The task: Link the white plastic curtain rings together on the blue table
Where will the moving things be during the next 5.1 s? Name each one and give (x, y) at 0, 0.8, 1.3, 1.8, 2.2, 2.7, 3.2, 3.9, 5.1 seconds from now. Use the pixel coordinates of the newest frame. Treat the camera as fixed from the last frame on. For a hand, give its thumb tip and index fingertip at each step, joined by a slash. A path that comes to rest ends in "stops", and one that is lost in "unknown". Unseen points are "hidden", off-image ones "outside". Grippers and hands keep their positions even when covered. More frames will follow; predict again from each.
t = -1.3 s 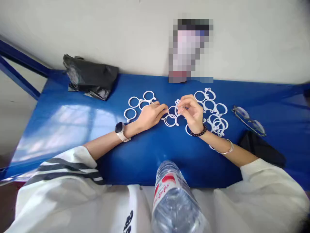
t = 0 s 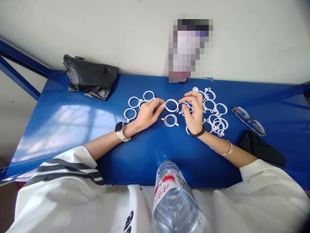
white plastic curtain ring: (171, 105) (165, 97) (167, 99) (173, 108) (174, 110) (173, 112) (173, 114) (175, 111) (174, 116)
white plastic curtain ring: (186, 108) (178, 98) (177, 98) (177, 98) (177, 98) (177, 98) (177, 98) (177, 98) (172, 106)
left hand: (165, 104)/(164, 106) (158, 96)/(156, 100) (161, 98)/(159, 102) (167, 106)/(165, 109) (167, 108)/(165, 112) (166, 109)/(163, 113) (166, 109)/(163, 114) (167, 109)/(166, 111) (167, 112)/(166, 115)
right hand: (184, 103)/(179, 103) (165, 126)/(167, 113) (166, 120)/(169, 114) (179, 106)/(174, 103) (172, 112)/(168, 106) (167, 115)/(167, 106) (167, 115)/(166, 107) (170, 110)/(168, 103) (170, 112)/(167, 109)

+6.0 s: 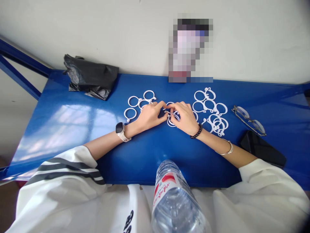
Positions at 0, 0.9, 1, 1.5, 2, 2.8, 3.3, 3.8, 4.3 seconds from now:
right hand: (171, 113)/(166, 109) (168, 112)/(167, 101) (168, 112)/(167, 101) (166, 111)/(167, 104) (167, 112)/(168, 106) stops

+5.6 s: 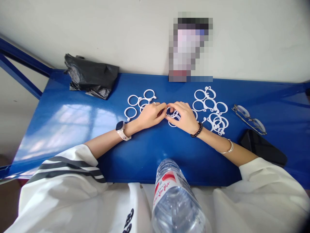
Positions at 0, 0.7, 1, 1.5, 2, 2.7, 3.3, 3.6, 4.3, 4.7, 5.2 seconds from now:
white plastic curtain ring: (171, 111) (174, 108) (173, 109) (173, 107) (170, 106) (170, 106) (161, 123) stops
left hand: (165, 110)/(164, 113) (166, 108)/(167, 108) (165, 108)/(165, 109) (166, 108)/(166, 109) (163, 106)/(162, 107) (162, 106)/(163, 106) (165, 109)/(165, 111) (164, 109)/(165, 111) (165, 110)/(166, 111) (167, 112)/(167, 112) (167, 112)/(166, 114)
right hand: (165, 115)/(165, 109) (166, 112)/(168, 105) (165, 113)/(168, 107) (173, 106)/(168, 102) (179, 113)/(169, 103) (177, 111)/(166, 105) (174, 113)/(166, 116) (175, 110)/(167, 114) (177, 107)/(171, 108) (176, 109)/(171, 108) (175, 109)/(170, 110)

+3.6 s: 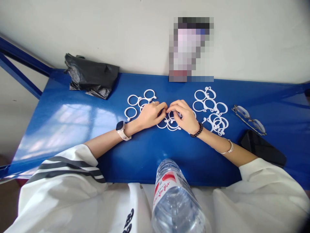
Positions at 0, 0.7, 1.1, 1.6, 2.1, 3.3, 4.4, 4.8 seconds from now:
right hand: (175, 110)/(167, 114) (177, 107)/(171, 108) (176, 109)/(171, 109) (175, 109)/(170, 110) stops

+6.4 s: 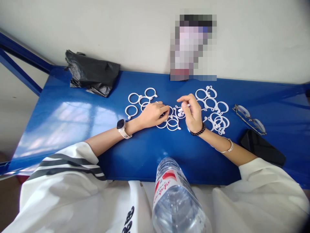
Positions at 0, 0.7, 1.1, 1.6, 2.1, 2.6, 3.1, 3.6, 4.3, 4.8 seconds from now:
white plastic curtain ring: (183, 111) (176, 110) (175, 111) (175, 111) (175, 112) (175, 112) (176, 112) (174, 111) (171, 111) (171, 112)
left hand: (167, 112)/(167, 114) (167, 112)/(166, 114) (168, 112)/(167, 114) (168, 112)/(167, 114) (168, 112)/(166, 114) (168, 112)/(166, 114) (170, 112)/(168, 111) (170, 112)/(168, 112) (173, 112)/(166, 117) (173, 114)/(163, 120)
right hand: (184, 102)/(177, 103) (177, 102)/(171, 108) (175, 104)/(170, 109) (172, 107)/(170, 110) (171, 108)/(169, 110) (171, 109)/(169, 110) (174, 109)/(170, 109) (172, 110)/(169, 110) (173, 112)/(171, 117) (172, 113)/(170, 118)

